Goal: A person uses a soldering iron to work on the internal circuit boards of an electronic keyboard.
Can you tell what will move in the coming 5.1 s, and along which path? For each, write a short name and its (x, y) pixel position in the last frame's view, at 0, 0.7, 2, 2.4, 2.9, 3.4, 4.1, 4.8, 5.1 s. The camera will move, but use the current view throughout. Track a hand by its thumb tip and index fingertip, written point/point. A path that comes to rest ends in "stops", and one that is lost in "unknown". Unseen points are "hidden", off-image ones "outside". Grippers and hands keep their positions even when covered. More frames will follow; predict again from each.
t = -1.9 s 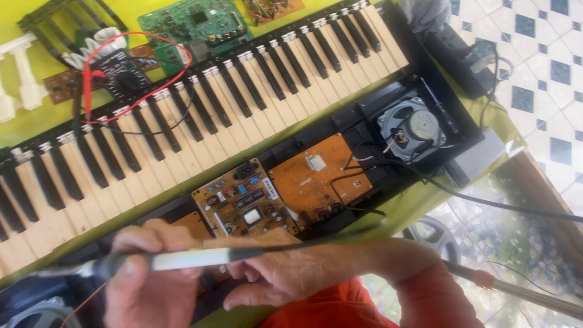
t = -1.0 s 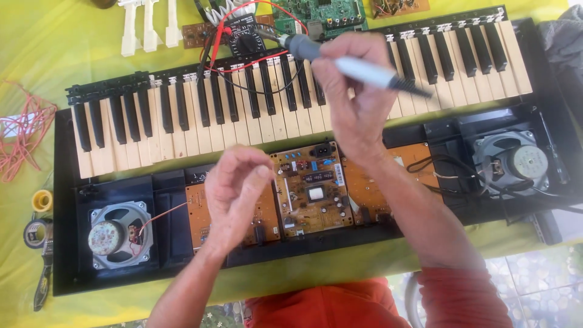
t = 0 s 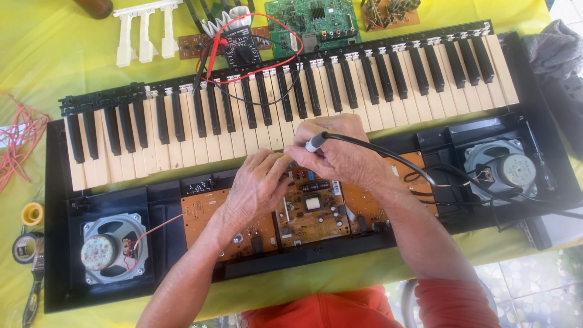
white and grey soldering iron: (312, 147) (330, 154) (326, 116) (325, 117) (327, 116) (310, 132) (315, 128) (327, 122) (310, 131)
left hand: (286, 178)/(291, 157) (295, 193)/(295, 157) (291, 217)/(293, 161) (300, 187)/(293, 172) (302, 191)/(295, 169) (295, 183)/(293, 176) (293, 180)/(289, 178) stops
right hand: (288, 144)/(303, 150) (295, 145)/(316, 157) (304, 128)/(308, 129) (303, 125)/(305, 133) (307, 120)/(310, 127) (293, 146)/(301, 146) (295, 137)/(300, 142) (303, 124)/(307, 130) (292, 138)/(297, 138)

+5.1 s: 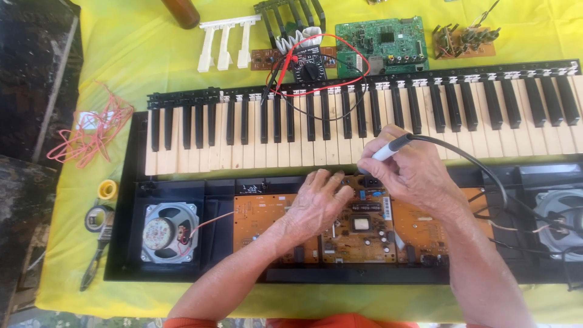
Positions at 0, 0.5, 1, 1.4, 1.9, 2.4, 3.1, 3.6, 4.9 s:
white and grey soldering iron: (380, 156) (397, 154) (389, 157) (413, 152) (416, 158) (405, 164) (377, 163) (373, 166) (381, 163)
left hand: (342, 197)/(341, 197) (345, 197)/(341, 193) (353, 194)/(349, 194) (351, 193)/(348, 192) (351, 192)/(352, 194) (354, 193)/(355, 194) (352, 190)/(351, 192) (350, 185)/(350, 189) (350, 196)/(349, 192)
right hand: (360, 160)/(365, 161) (374, 155)/(376, 161) (366, 160)/(370, 166) (391, 152)/(393, 163) (392, 150)/(399, 165) (381, 157)/(388, 171) (357, 162)/(369, 170) (353, 164)/(365, 172) (360, 158)/(373, 169)

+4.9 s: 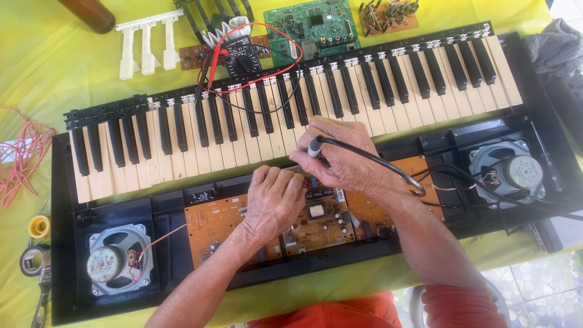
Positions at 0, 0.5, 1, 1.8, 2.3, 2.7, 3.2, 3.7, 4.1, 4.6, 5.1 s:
white and grey soldering iron: (313, 149) (315, 146) (323, 142) (315, 145) (332, 139) (330, 128) (325, 126) (331, 121) (342, 139) (348, 131) (346, 129)
left hand: (300, 185)/(298, 182) (312, 194)/(301, 173) (320, 210)/(302, 169) (319, 217)/(307, 167) stops
right hand: (292, 148)/(307, 156) (294, 147)/(308, 155) (304, 141)/(314, 149) (296, 145)/(313, 155) (314, 136)/(326, 147) (314, 128)/(331, 140) (316, 127)/(331, 139) (316, 126)/(330, 137) (309, 139)/(334, 145) (319, 120)/(338, 135) (318, 122)/(332, 139)

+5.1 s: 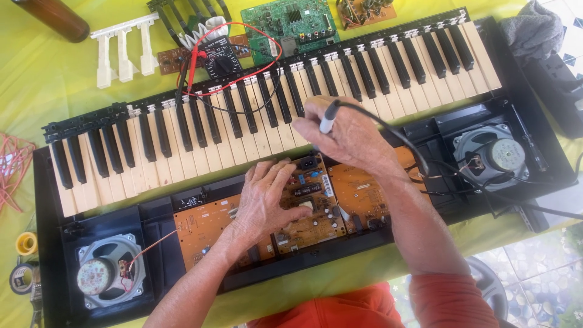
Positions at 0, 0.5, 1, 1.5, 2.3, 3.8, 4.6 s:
white and grey soldering iron: (326, 124) (327, 124) (326, 131) (320, 129) (319, 132) (325, 146) (318, 149)
right hand: (297, 119)/(313, 134) (297, 116)/(319, 134) (296, 128)/(319, 139) (286, 129)/(316, 138) (290, 124)/(314, 137) (290, 132)/(313, 148) (279, 138)/(307, 151)

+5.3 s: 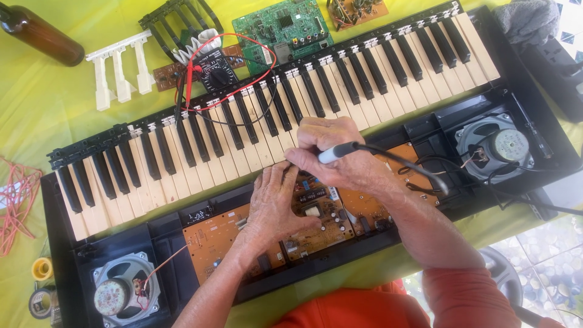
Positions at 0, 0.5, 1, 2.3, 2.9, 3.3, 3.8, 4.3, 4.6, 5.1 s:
white and grey soldering iron: (327, 156) (309, 164) (307, 163) (290, 167) (296, 155) (299, 156) (298, 158) (297, 156) (296, 165) (299, 161)
left hand: (318, 230)/(298, 170) (318, 227)/(296, 168) (314, 230)/(290, 171) stops
right hand: (286, 148)/(311, 161) (275, 155)/(301, 164) (274, 172)/(293, 174) (281, 174)/(282, 164) (286, 165)/(291, 155) (287, 162)/(293, 156) (285, 163)/(291, 158) (285, 162)/(291, 157) (282, 170)/(291, 164) (284, 166)/(293, 160)

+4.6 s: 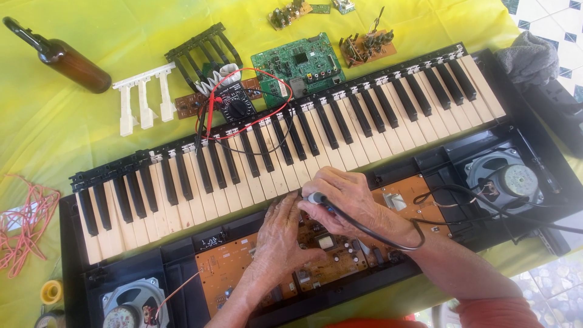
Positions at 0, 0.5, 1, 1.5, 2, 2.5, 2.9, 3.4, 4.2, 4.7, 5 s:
white and grey soldering iron: (312, 198) (316, 194) (317, 197) (315, 193) (319, 197) (319, 195) (319, 207) (321, 204) (322, 203) (326, 201) (334, 191)
right hand: (299, 202)/(308, 197) (302, 198)/(310, 193) (302, 200)/(310, 195) (300, 197)/(310, 193) (304, 199)/(312, 196) (305, 197)/(313, 194) (300, 209)/(307, 206) (302, 204)/(310, 201) (305, 203)/(312, 201) (306, 203)/(316, 202) (312, 200)/(326, 204)

